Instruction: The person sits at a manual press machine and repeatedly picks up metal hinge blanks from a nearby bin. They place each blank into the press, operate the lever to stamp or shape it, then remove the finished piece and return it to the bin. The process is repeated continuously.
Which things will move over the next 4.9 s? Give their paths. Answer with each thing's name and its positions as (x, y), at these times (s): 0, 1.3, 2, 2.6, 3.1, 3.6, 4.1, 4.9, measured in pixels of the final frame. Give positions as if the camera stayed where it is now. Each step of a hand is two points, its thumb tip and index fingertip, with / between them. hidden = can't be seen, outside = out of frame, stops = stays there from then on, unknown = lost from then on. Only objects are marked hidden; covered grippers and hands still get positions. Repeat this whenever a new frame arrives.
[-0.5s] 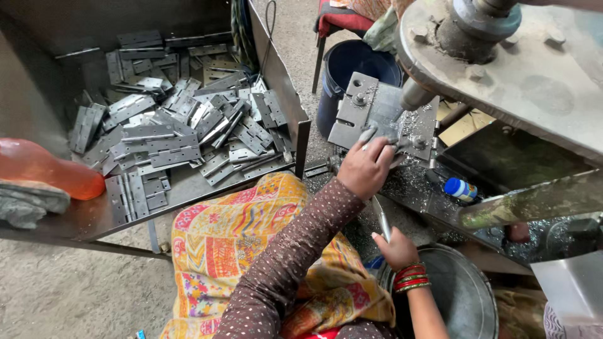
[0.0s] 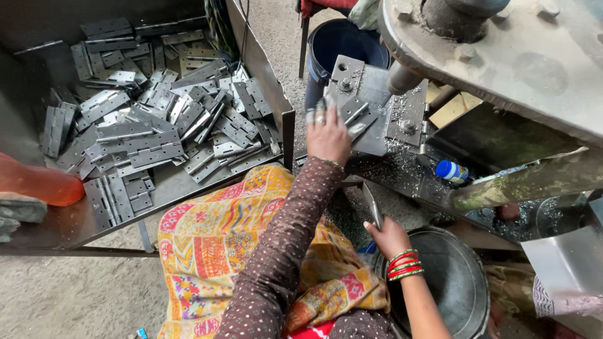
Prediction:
steel hinge with holes: (356, 119) (367, 109) (373, 92) (374, 82) (368, 90) stops
metal lever handle: (373, 207) (366, 211) (363, 210) (363, 211) (377, 203) (409, 191) stops
left hand: (343, 128)/(332, 113) (364, 131)/(362, 123) (367, 124)/(365, 115) (365, 114)/(365, 111) (298, 207)/(301, 187) (250, 196)/(245, 184) (247, 179)/(243, 169) (262, 163)/(258, 153)
right hand: (365, 224)/(378, 229) (359, 226)/(369, 228) (357, 222)/(368, 225) (357, 223)/(367, 226) (370, 222)/(389, 212) (317, 283)/(355, 258) (294, 300)/(311, 269) (309, 267)/(324, 240)

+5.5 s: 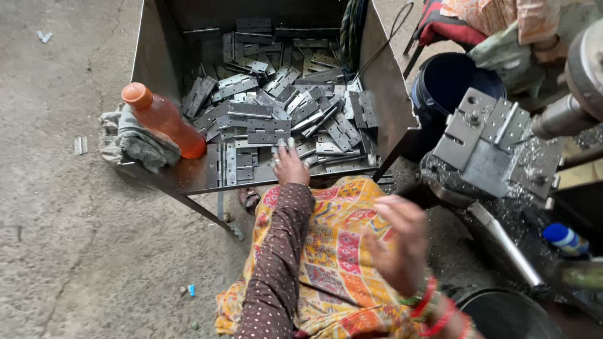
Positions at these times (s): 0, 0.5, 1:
steel hinge with holes: (269, 131) (267, 130) (289, 132)
left hand: (308, 163)/(289, 141) (281, 136)/(243, 125) (283, 140)/(268, 131)
right hand: (364, 232)/(381, 212) (329, 223)/(329, 215) (323, 217)/(325, 212)

